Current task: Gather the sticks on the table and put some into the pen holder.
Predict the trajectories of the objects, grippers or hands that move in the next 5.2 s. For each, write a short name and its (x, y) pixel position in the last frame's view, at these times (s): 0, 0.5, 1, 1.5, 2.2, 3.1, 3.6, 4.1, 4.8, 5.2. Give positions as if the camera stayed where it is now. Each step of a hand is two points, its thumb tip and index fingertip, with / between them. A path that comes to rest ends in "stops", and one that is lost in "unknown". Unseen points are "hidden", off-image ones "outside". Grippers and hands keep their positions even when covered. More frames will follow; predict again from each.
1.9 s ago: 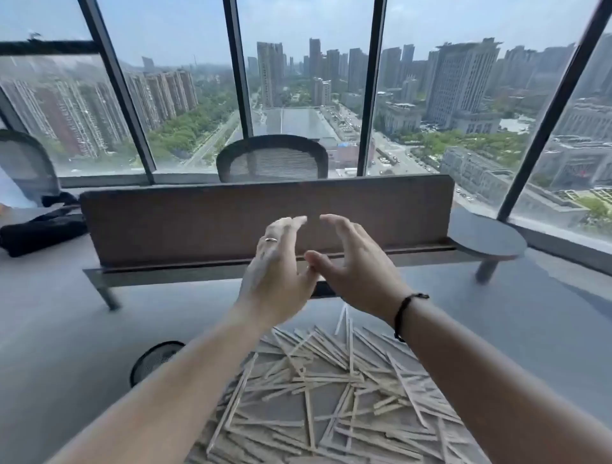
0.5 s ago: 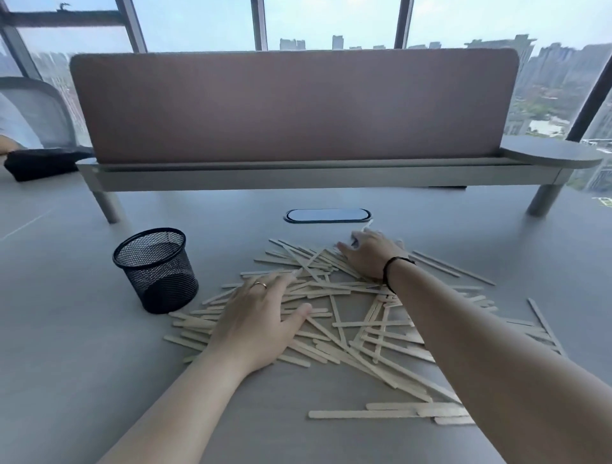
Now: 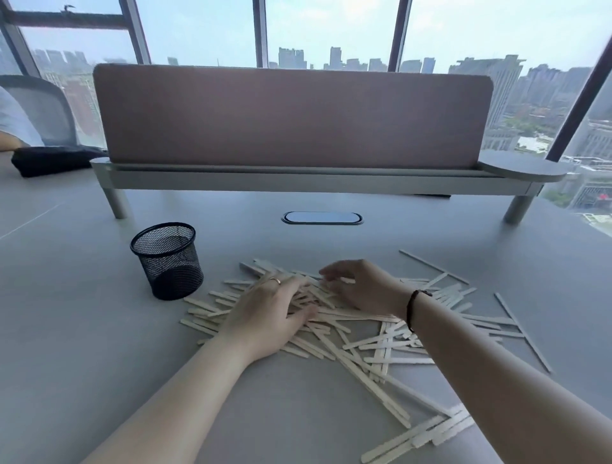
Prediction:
pile of wooden sticks: (344, 320) (355, 321) (354, 319) (351, 326) (358, 321) (359, 326) (363, 328) (358, 321) (361, 319) (353, 317)
bunch of wooden sticks: hidden hidden hidden hidden (279, 312) (246, 230) (240, 277) (234, 259) (273, 306) (259, 297)
left hand: (318, 305)/(308, 280) (327, 317)/(308, 274) (323, 313)/(294, 303) (324, 303)/(288, 309) (333, 331)/(288, 302) (244, 175)/(255, 243) (194, 222)/(236, 265) (253, 211)/(233, 255) (314, 270)/(288, 298) (280, 247)/(263, 295)
right hand: (327, 284)/(319, 273) (358, 438)/(336, 316) outside/(326, 344) (343, 368)/(348, 297) (339, 352)/(357, 320) (342, 350)/(352, 313) (340, 348)/(357, 321) (337, 338)/(364, 318) (342, 337)/(348, 309) (330, 328)/(336, 318)

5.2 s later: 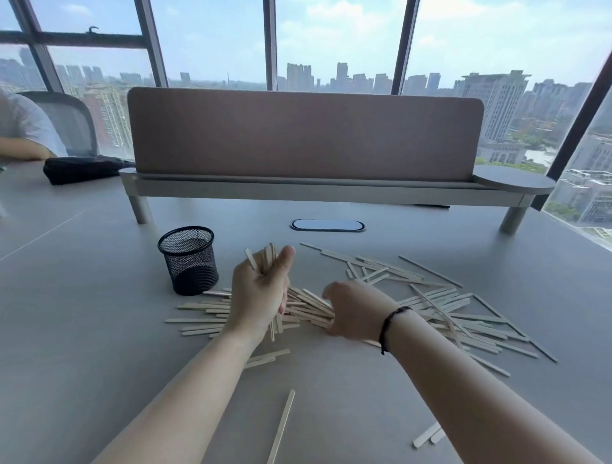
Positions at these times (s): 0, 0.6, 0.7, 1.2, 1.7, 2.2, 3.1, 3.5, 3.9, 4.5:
bunch of wooden sticks: (271, 290) (276, 292) (276, 290) (275, 290) (254, 286) (264, 289) (268, 287) (275, 298) (225, 248) (193, 240)
bunch of wooden sticks: (339, 314) (334, 311) (334, 311) (333, 309) (332, 288) (345, 239) (345, 290) (341, 309) (327, 296) (260, 255)
left hand: (290, 247)/(274, 289) (298, 259)/(274, 289) (297, 258)/(273, 288) (296, 256)/(275, 289) (262, 238)/(256, 286) (277, 247)/(265, 287) (297, 247)/(272, 287) (305, 265)/(286, 296) (226, 197)/(213, 246) (163, 166)/(186, 195)
right hand: (333, 323)/(339, 314) (331, 323)/(333, 308) (331, 322)/(333, 309) (328, 324)/(327, 309) (332, 293)/(337, 295) (321, 244)/(348, 275) (316, 259)/(339, 296) (306, 274)/(336, 310) (285, 267)/(319, 302) (228, 215)/(254, 246)

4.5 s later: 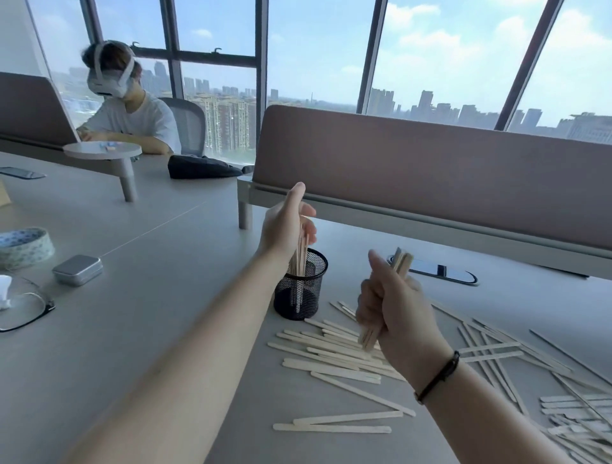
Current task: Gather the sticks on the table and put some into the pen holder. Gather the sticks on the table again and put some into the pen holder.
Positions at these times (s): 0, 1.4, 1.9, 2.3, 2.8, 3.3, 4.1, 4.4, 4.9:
pile of wooden sticks: (449, 364) (449, 364) (432, 372) (432, 369) (431, 364) (408, 375) (393, 360) (395, 367) (386, 359)
bunch of wooden sticks: (300, 260) (305, 276) stops
bunch of wooden sticks: (385, 299) (313, 275) stops
left hand: (302, 186)/(314, 218) outside/(433, 373) (446, 461)/(424, 351) (446, 390)/(416, 332) (417, 403)/(386, 325) (452, 410)/(416, 342) (458, 416)/(424, 351) (453, 413)/(421, 350) (382, 440)/(393, 339)
right hand: (369, 252)/(396, 294) (482, 384)/(496, 341) outside/(460, 376) (465, 461)/(462, 370) (600, 399)/outside (467, 386)/(466, 361) (451, 436)/(456, 359) outside/(447, 381) (446, 440)/(447, 364)

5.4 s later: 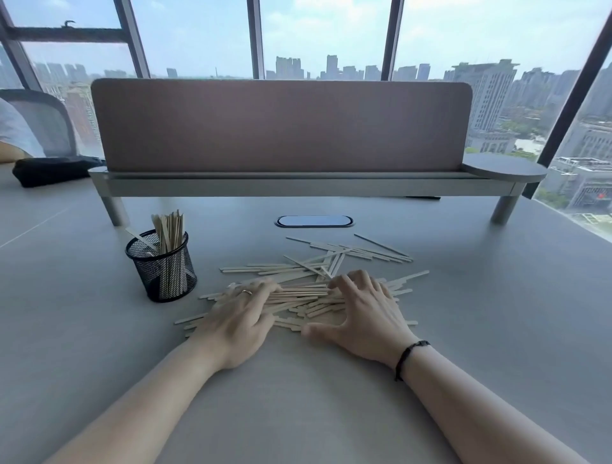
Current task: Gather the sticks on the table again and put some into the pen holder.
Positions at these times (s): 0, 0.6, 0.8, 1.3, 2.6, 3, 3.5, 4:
pile of wooden sticks: (306, 298) (310, 304) (313, 303) (307, 308) (319, 303) (315, 304) stops
left hand: (268, 308)/(280, 289) (324, 325)/(308, 259) (324, 326)/(310, 257) (325, 329)/(312, 268) (316, 325)/(298, 274) (320, 324)/(303, 282) (319, 321)/(291, 302) (320, 299)/(286, 289)
right hand: (303, 330)/(327, 286) (320, 249)/(336, 261) (310, 260)/(317, 256) (288, 236)/(298, 230) (375, 344)/(368, 276) (336, 326)/(342, 281) (321, 322)/(352, 301) (324, 298)/(365, 294)

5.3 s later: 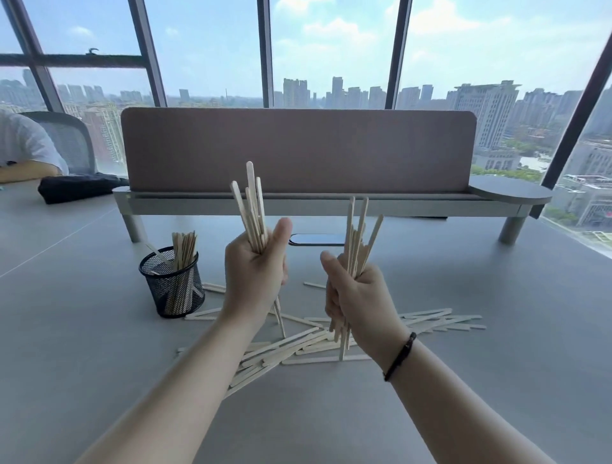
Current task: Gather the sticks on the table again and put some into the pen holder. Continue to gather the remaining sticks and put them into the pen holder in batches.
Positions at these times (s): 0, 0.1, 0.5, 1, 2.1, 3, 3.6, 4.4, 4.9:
bunch of wooden sticks: (258, 244) (267, 259) (279, 287) (272, 304) (211, 310) (213, 304) (152, 228) (174, 255) (173, 264)
bunch of wooden sticks: (351, 273) (341, 287) (326, 315) (337, 326) (183, 230) (182, 263) stops
left hand: (289, 221)/(275, 268) (295, 240)/(277, 282) (304, 264)/(280, 296) (299, 260)/(276, 298) (201, 260)/(190, 300) (210, 261)/(200, 294) (136, 172)/(143, 216) (175, 187)/(181, 203) (277, 288)/(272, 272)
right hand: (323, 255)/(347, 287) (312, 274)/(333, 308) (290, 305)/(325, 333) (303, 295)/(331, 322) (152, 168)/(166, 200) (219, 254)/(210, 257) (232, 339)/(253, 342) (231, 337)/(254, 340) (245, 329)/(273, 327)

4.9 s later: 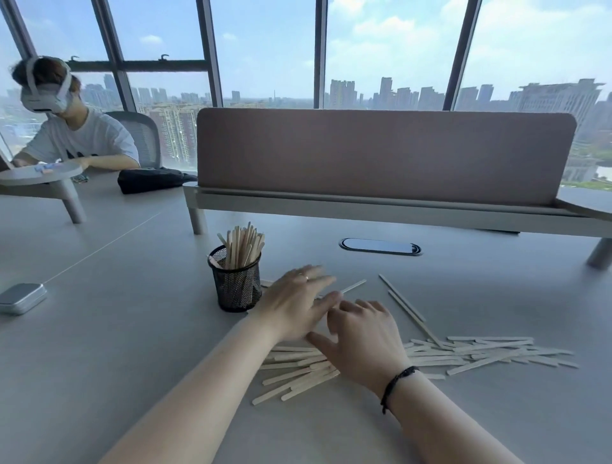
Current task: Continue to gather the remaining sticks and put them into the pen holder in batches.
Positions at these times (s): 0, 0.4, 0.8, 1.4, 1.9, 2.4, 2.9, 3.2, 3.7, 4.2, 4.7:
pile of wooden sticks: (402, 356) (387, 356) (382, 354) (371, 337) (385, 344) (377, 342) (374, 344) (374, 344) (382, 344) (376, 342) (377, 347)
left hand: (340, 294)/(331, 276) (327, 308)/(312, 292) (364, 377)/(352, 318) (358, 350)/(355, 313) (363, 359)/(350, 303) (359, 353)/(342, 307) (374, 359)/(356, 306) (387, 371)/(377, 308) (386, 363)/(365, 320) (370, 354)/(347, 327) (373, 358)/(340, 330)
right hand: (307, 332)/(333, 334) (399, 318)/(407, 320) (390, 327)/(392, 318) (369, 334)/(369, 321) (431, 312)/(435, 296) (431, 396)/(413, 324) (392, 345)/(413, 339) (388, 343)/(409, 339) (415, 377)/(414, 311) (396, 363)/(409, 340) (388, 363)/(401, 333)

